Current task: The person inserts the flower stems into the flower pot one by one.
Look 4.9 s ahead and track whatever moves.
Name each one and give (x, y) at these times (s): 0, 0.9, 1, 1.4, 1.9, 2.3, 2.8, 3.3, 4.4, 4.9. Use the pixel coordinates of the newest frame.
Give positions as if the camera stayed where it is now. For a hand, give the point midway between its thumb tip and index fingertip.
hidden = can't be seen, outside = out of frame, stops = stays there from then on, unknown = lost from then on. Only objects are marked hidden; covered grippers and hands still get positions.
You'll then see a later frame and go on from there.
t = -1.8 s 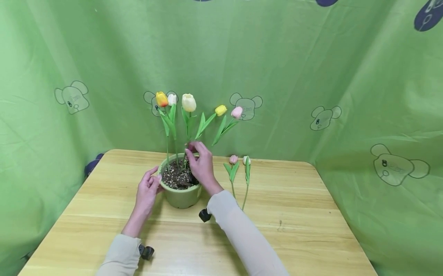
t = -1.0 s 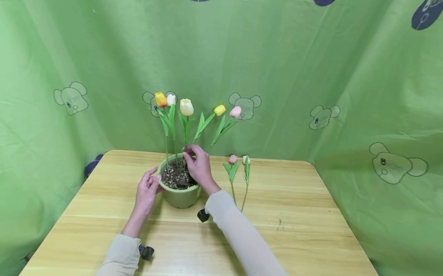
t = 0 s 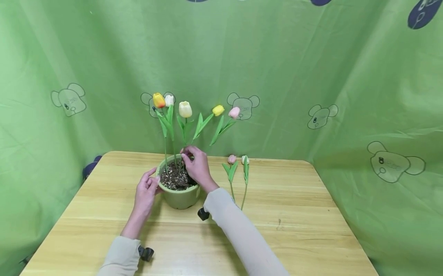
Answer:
cream artificial tulip: (184, 136) (184, 134) (184, 134) (190, 136) (198, 138) stops
right hand: (193, 154) (192, 153) (192, 153) (195, 151) (204, 151) (218, 153) (252, 161) (262, 175) (255, 185) (255, 186)

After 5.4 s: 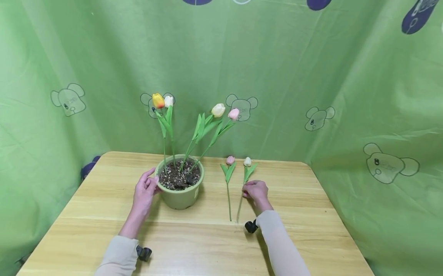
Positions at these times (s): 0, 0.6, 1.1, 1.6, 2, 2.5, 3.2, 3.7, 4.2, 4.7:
white artificial tulip: (244, 186) (245, 185) (246, 182) (246, 179) (247, 176) (248, 171) (247, 165) (251, 163) (244, 155) (227, 143)
right hand: (254, 186) (255, 187) (256, 184) (256, 182) (256, 178) (256, 174) (255, 169) (257, 168) (248, 160) (232, 150)

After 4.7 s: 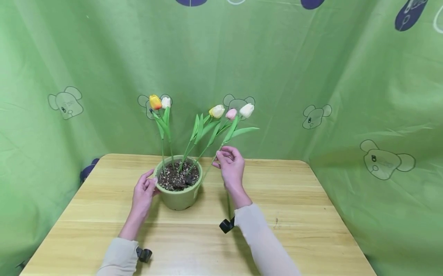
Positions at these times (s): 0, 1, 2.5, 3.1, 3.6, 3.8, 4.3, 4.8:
white artificial tulip: (224, 143) (194, 140) (177, 146) (176, 147) (174, 148) (174, 147) (175, 144) (180, 148)
right hand: (230, 150) (201, 145) (186, 154) (185, 155) stops

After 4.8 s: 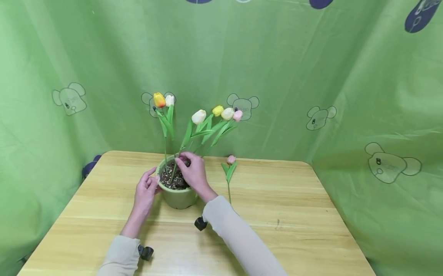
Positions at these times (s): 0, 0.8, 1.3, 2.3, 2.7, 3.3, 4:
white artificial tulip: (183, 146) (203, 156) (209, 167) (206, 167) (205, 167) (215, 161) (212, 146)
right hand: (188, 157) (201, 163) (222, 161) (230, 170) (219, 166) (226, 158) (216, 146)

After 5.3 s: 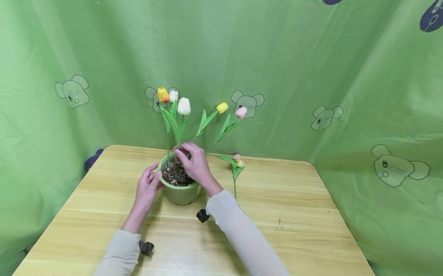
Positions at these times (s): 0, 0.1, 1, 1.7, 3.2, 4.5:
cream artificial tulip: (217, 156) (217, 156) (217, 156) (217, 156) (217, 156) (246, 149)
white artificial tulip: (179, 140) (178, 140) (168, 142) (161, 140) (148, 145) (148, 145)
right hand: (187, 151) (185, 152) (179, 153) (177, 153) (228, 160) (248, 148)

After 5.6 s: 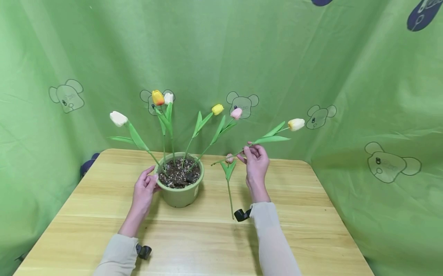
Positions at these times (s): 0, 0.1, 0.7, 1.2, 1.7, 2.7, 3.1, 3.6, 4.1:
cream artificial tulip: (255, 143) (253, 141) (217, 131) (195, 129) (190, 130) (176, 134) (189, 129) (180, 132) (179, 135)
right hand: (256, 145) (254, 143) (215, 141) (198, 143) (194, 142) (189, 148) (197, 143) (191, 147) (190, 150)

